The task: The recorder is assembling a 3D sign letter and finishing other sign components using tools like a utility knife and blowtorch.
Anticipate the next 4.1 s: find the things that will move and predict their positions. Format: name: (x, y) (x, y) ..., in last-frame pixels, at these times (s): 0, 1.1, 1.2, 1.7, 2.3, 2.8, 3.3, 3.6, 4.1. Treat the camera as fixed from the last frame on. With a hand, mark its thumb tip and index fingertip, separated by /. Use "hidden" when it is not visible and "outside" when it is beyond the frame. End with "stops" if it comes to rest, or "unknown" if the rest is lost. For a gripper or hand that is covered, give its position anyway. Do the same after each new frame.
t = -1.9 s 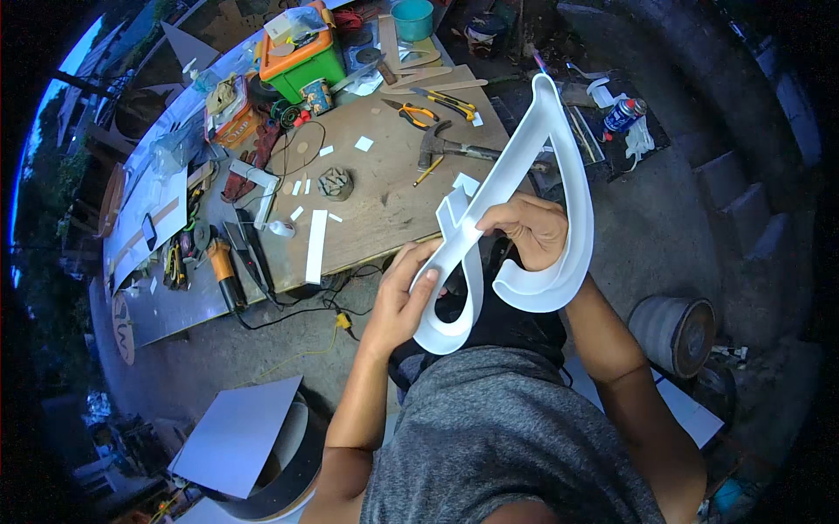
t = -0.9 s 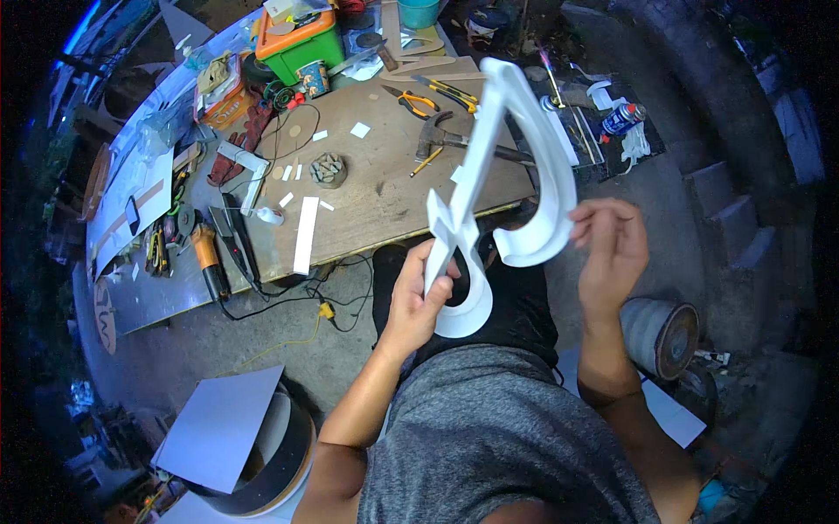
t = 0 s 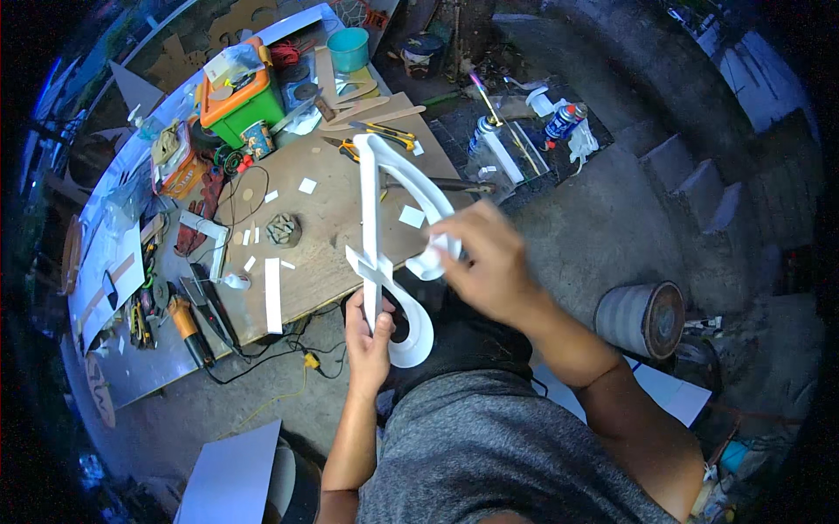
white 3D script sign letter: (372, 236) (337, 248) (338, 249) (298, 236) (272, 245) (269, 244) (266, 249) (265, 249) hidden
thin metal rod with wrapped handle: (515, 135) (518, 122) (519, 117) (460, 213) (399, 269) (379, 267) (366, 270) stops
left hand: (389, 313)/(375, 289) (349, 308)/(353, 293) (350, 303)/(357, 292) (336, 287)/(315, 279) (306, 291)/(297, 283) (301, 289)/(295, 279) stops
right hand: (443, 240)/(445, 223) (529, 144)/(531, 141) (538, 138)/(538, 135) (548, 257)/(538, 242) (526, 305)/(500, 274) (502, 296)/(469, 265) (484, 298)/(448, 266) stops

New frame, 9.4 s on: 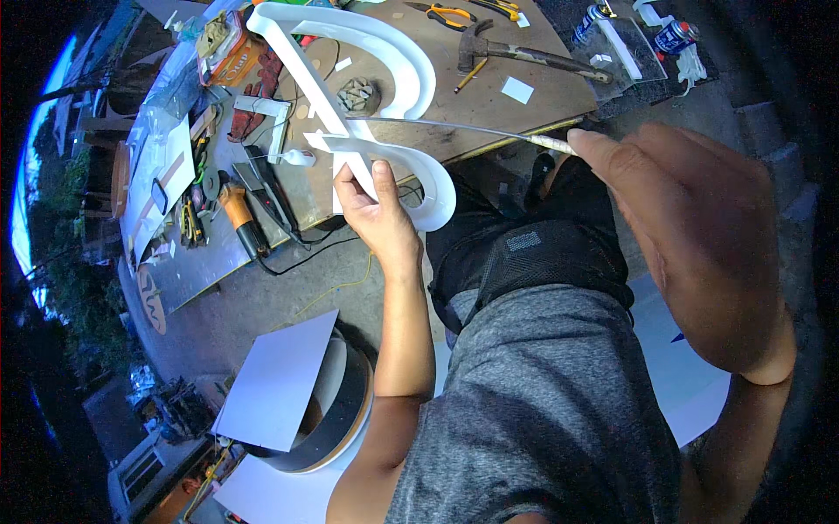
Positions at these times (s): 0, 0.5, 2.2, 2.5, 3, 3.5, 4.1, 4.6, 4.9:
white 3D script sign letter: (333, 118) (331, 119) (406, 152) (435, 166) (500, 153) (518, 139) (493, 116) (432, 139) (379, 172)
thin metal rod with wrapped handle: (467, 127) (466, 129) (701, 3) (608, 12) (507, 7) outside (640, 18) (636, 23) (617, 18)
left hand: (374, 162)/(365, 157) (374, 162)/(364, 158) (397, 180)/(430, 158) (439, 208)/(496, 177) (501, 203)/(517, 208) (504, 194)/(522, 199) (493, 188)/(498, 177) (443, 190)/(457, 188) (397, 213)/(412, 215)
right hand: (632, 186)/(592, 136) (630, 190)/(592, 141) (725, 102)/(709, 76) (607, 109)/(614, 87) (486, 154)/(510, 99) (539, 146)/(531, 110) (630, 100)/(619, 80) (658, 78)/(658, 69) (639, 57)/(641, 50)

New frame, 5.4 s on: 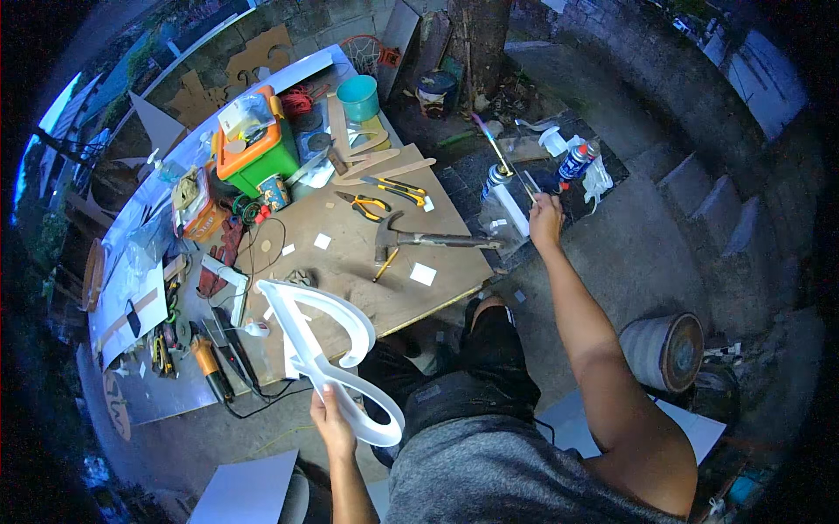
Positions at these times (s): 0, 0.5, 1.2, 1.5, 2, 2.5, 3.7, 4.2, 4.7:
white 3D script sign letter: (309, 354) (311, 353) (311, 353) (313, 354) (312, 348) (310, 344) (325, 338) (374, 342) (372, 348)
thin metal rod with wrapped handle: (516, 170) (513, 171) (516, 185) (514, 187) (527, 202) stops
left hand: (324, 385)/(336, 384) (326, 385)/(339, 383) (325, 385)/(340, 385) (327, 385)/(342, 384) (327, 379)/(340, 379) (325, 375)/(341, 378) (336, 370)/(353, 367) (369, 380)/(392, 372) (371, 384)/(393, 373)
right hand: (535, 204)/(535, 196) (533, 202)/(535, 195) (536, 216)/(537, 208) (530, 210)/(537, 199) (511, 176)/(519, 164) (513, 180)/(520, 165) (490, 210)/(493, 204) (380, 347)/(368, 316) (408, 337)/(399, 317)

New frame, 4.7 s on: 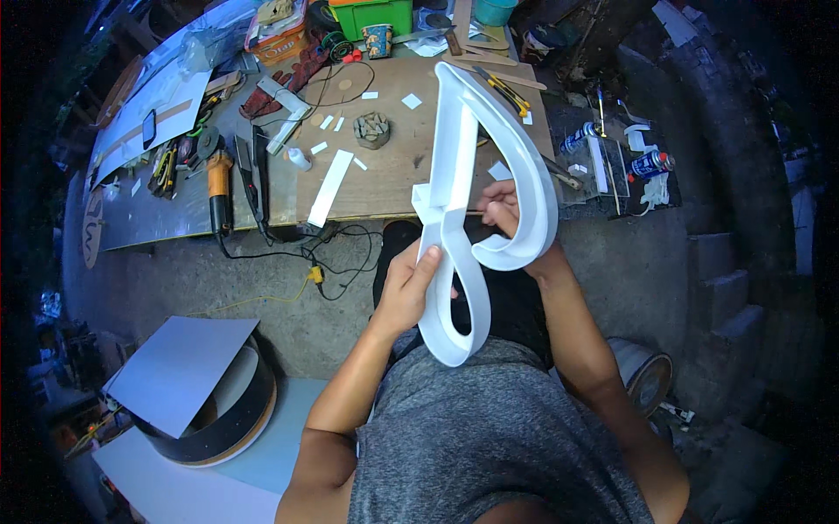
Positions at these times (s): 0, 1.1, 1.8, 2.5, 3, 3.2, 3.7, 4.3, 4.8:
white 3D script sign letter: (451, 210) (456, 188) (411, 197) (323, 236) (316, 292) (330, 297) (322, 301) (375, 300) (398, 295)
long white plastic strip: (330, 187) (330, 187) (330, 187) (330, 187) (330, 182) (330, 178) (325, 178) (372, 235) (353, 205)
left hand: (436, 247)/(455, 247) (450, 246)/(446, 226) (406, 230)/(420, 229) (318, 270)/(339, 270) (302, 329)/(325, 315) (307, 334)/(334, 316) (300, 328)/(322, 311) (350, 303)/(374, 312) (365, 306)/(385, 314)
right hand: (490, 215)/(487, 193) (490, 222)/(481, 181) (560, 215)/(563, 185) (428, 229)/(419, 219) (348, 199)/(333, 194) (342, 192)/(333, 190) (338, 171)/(331, 168) (400, 230)/(395, 227) (402, 197)/(384, 185)

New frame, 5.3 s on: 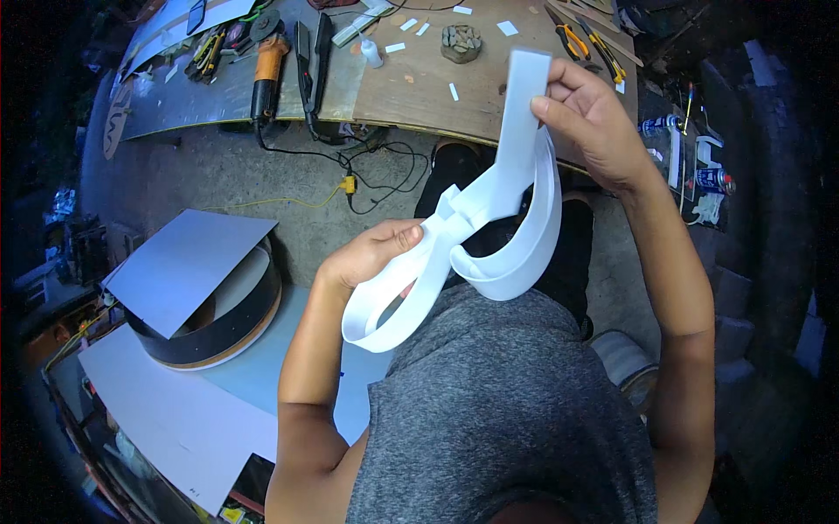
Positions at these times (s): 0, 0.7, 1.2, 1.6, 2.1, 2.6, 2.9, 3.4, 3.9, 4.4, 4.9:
white 3D script sign letter: (459, 225) (459, 224) (432, 201) (460, 214) (471, 188) (480, 188) (455, 172) (452, 162) (466, 188) (471, 204) (467, 212)
long white plastic strip: (519, 131) (601, 92) (553, 157) (569, 146) (684, 151) (654, 118) (619, 112) (605, 122) (526, 192) (513, 183) (512, 183)
left hand: (422, 228)/(437, 237) (422, 227)/(441, 238) (417, 209)/(451, 215) (426, 217)/(452, 227) (445, 208)/(456, 206) (454, 213)/(450, 202) (433, 200)/(432, 188) (428, 196)/(427, 181) (443, 219)/(439, 191) (450, 233)/(451, 203) (451, 225)/(461, 212)
right hand: (535, 107)/(520, 72) (636, 81)/(629, 61) (576, 139)/(571, 124) (559, 148)/(554, 131) (704, 161)/(715, 141) (685, 117)/(693, 95) (650, 112)/(659, 94) (634, 120)/(648, 92) (547, 185)/(534, 153) (554, 168)/(542, 159) (554, 167)/(542, 158)

